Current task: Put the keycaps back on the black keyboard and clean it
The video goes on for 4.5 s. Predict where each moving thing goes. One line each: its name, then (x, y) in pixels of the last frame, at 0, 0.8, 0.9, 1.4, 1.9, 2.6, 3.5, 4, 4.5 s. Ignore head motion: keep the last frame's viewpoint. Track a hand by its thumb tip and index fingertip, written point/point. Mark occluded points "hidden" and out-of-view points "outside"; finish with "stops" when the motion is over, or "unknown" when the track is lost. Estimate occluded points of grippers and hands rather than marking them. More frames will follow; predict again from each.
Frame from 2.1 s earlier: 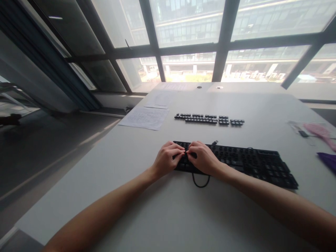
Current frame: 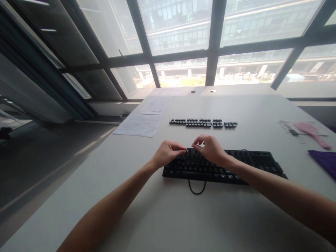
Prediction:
black keycap: (186, 150) (189, 158) (189, 158) (188, 158) (189, 159) hidden hidden hidden hidden
black keycap: (193, 146) (193, 157) (192, 157) (191, 158) (192, 160) hidden hidden hidden hidden
black keycap: hidden hidden hidden hidden hidden hidden (187, 131) (197, 156) (198, 159)
black keycap: hidden hidden hidden hidden hidden hidden (192, 128) (201, 155) (202, 158)
left hand: (186, 151)/(188, 150) (188, 158)/(192, 160) (188, 158)/(191, 161) (188, 159)/(190, 161) (188, 158)/(191, 161) (183, 128)/(185, 126) (189, 130)/(187, 130) (197, 157)/(199, 158) (198, 158)/(199, 161)
right hand: (194, 145)/(193, 147) (194, 156)/(194, 158) (194, 156)/(194, 158) (193, 157)/(193, 159) (193, 160)/(193, 165) (197, 129)/(194, 129) (193, 129)/(192, 130) (203, 156)/(202, 157) (203, 159)/(203, 162)

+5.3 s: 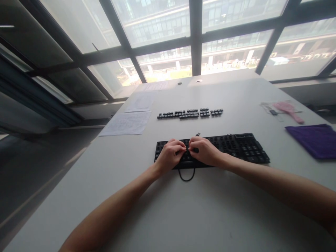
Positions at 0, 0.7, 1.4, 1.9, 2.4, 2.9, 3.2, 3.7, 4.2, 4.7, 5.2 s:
black keycap: hidden hidden hidden hidden (179, 119) (187, 137) (193, 145) (194, 147) stops
black keycap: hidden hidden hidden hidden (183, 118) (188, 126) (199, 144) (200, 145) (199, 147) stops
left hand: (185, 150)/(188, 154) (186, 148)/(188, 149) (177, 114)/(179, 113) (179, 119)/(181, 117) (180, 118)/(182, 119) (187, 136)/(188, 136) (193, 145)/(194, 146) (194, 147)/(197, 148) (194, 148)/(198, 151) stops
right hand: (191, 150)/(192, 155) (191, 149)/(190, 152) (194, 140)/(189, 147) (194, 120)/(189, 121) (183, 118)/(184, 120) (189, 125)/(188, 125) (201, 143)/(199, 144) (201, 145)/(199, 145) (200, 146)/(199, 147) (200, 148)/(198, 152) (199, 148)/(200, 154)

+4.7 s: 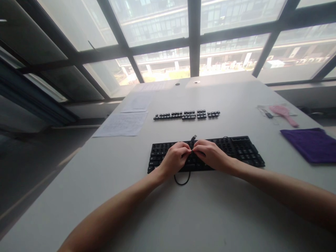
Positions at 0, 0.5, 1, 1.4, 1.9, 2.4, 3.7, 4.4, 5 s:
black keycap: hidden hidden hidden hidden (182, 119) (184, 122) (200, 151) (200, 151) hidden
black keycap: hidden hidden hidden hidden (186, 119) (186, 118) (204, 151) (203, 151) hidden
left hand: (191, 152)/(193, 155) (190, 152)/(192, 155) (190, 151)/(193, 155) (185, 131)/(187, 131) (183, 117)/(185, 119) (184, 122)/(184, 122) (200, 152)/(202, 155) (200, 151)/(201, 155) (190, 120)/(191, 120)
right hand: (196, 151)/(194, 155) (196, 151)/(196, 157) (195, 151)/(195, 157) (197, 133)/(194, 135) (186, 117)/(187, 119) (188, 117)/(187, 119) (205, 150)/(204, 153) (205, 151)/(205, 156) (201, 121)/(198, 122)

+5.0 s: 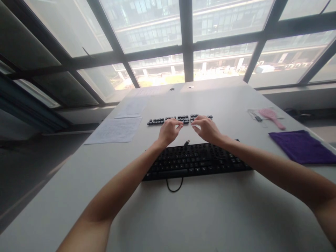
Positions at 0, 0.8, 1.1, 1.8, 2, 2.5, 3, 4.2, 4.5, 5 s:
black keycap: hidden (182, 124) (192, 142) (202, 154) (202, 155) (201, 155) (202, 155) hidden hidden hidden
black keycap: hidden (186, 123) (200, 132) (208, 150) (207, 151) (205, 152) (205, 153) hidden hidden hidden
black keycap: hidden hidden hidden hidden hidden hidden hidden (191, 121) (192, 122) (211, 145)
black keycap: hidden hidden hidden hidden hidden hidden hidden (195, 122) (194, 121) (219, 144)
left hand: (183, 126)/(184, 125) (182, 124)/(183, 125) (192, 140)/(193, 140) (202, 154)/(204, 159) (202, 154)/(204, 159) (202, 155)/(203, 160) (202, 154)/(203, 159) (192, 121)/(194, 122) (193, 122)/(193, 125) (211, 144)/(211, 145)
right hand: (194, 126)/(191, 127) (188, 122)/(188, 125) (202, 133)/(200, 131) (211, 152)/(207, 150) (211, 153)/(206, 152) (209, 154)/(204, 153) (208, 154)/(206, 160) (196, 120)/(196, 123) (194, 121)/(195, 125) (220, 145)/(220, 146)

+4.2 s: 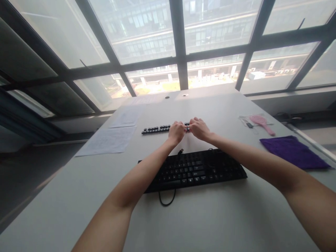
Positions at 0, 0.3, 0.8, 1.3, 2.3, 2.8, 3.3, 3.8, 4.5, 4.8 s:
black keycap: (185, 130) (186, 130) (204, 153) (207, 160) (208, 161) (208, 162) (209, 162) hidden hidden hidden
black keycap: (189, 130) (188, 129) (211, 153) (211, 159) (211, 160) (211, 161) (212, 160) hidden hidden hidden
black keycap: hidden hidden hidden hidden hidden (193, 130) (193, 130) (193, 130) (196, 131) (216, 155)
black keycap: hidden hidden hidden hidden hidden hidden hidden (197, 130) (197, 127) (217, 145)
left hand: (186, 129)/(188, 130) (186, 130)/(188, 133) (204, 153)/(204, 153) (207, 160)/(209, 162) (208, 162)/(210, 165) (210, 162)/(211, 166) (209, 163)/(212, 166) (191, 128)/(192, 127) (196, 132)/(197, 132) (215, 156)/(216, 155)
right hand: (190, 128)/(190, 131) (188, 129)/(189, 133) (213, 154)/(212, 155) (214, 160)/(212, 162) (213, 161)/(211, 165) (213, 161)/(212, 168) (213, 162)/(211, 167) (203, 127)/(200, 129) (198, 128)/(197, 130) (218, 145)/(217, 145)

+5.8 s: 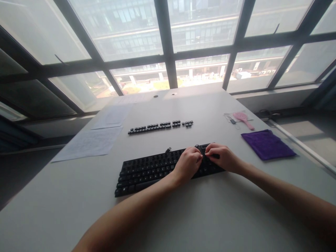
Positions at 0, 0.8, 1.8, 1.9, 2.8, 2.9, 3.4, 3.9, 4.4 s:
black keycap: hidden hidden (187, 127) (187, 127) (211, 153) stops
black keycap: hidden hidden (190, 126) (190, 126) (215, 150) stops
left hand: (202, 157)/(203, 161) (201, 158)/(204, 161) (188, 126)/(188, 128) (187, 126)/(188, 129) (212, 152)/(214, 153) (211, 153)/(214, 153) (213, 153)/(214, 158) stops
right hand: (208, 156)/(207, 160) (208, 156)/(208, 160) (191, 125)/(189, 127) (190, 126)/(189, 128) (216, 150)/(215, 151) (215, 151)/(215, 152) (217, 154)/(216, 157) stops

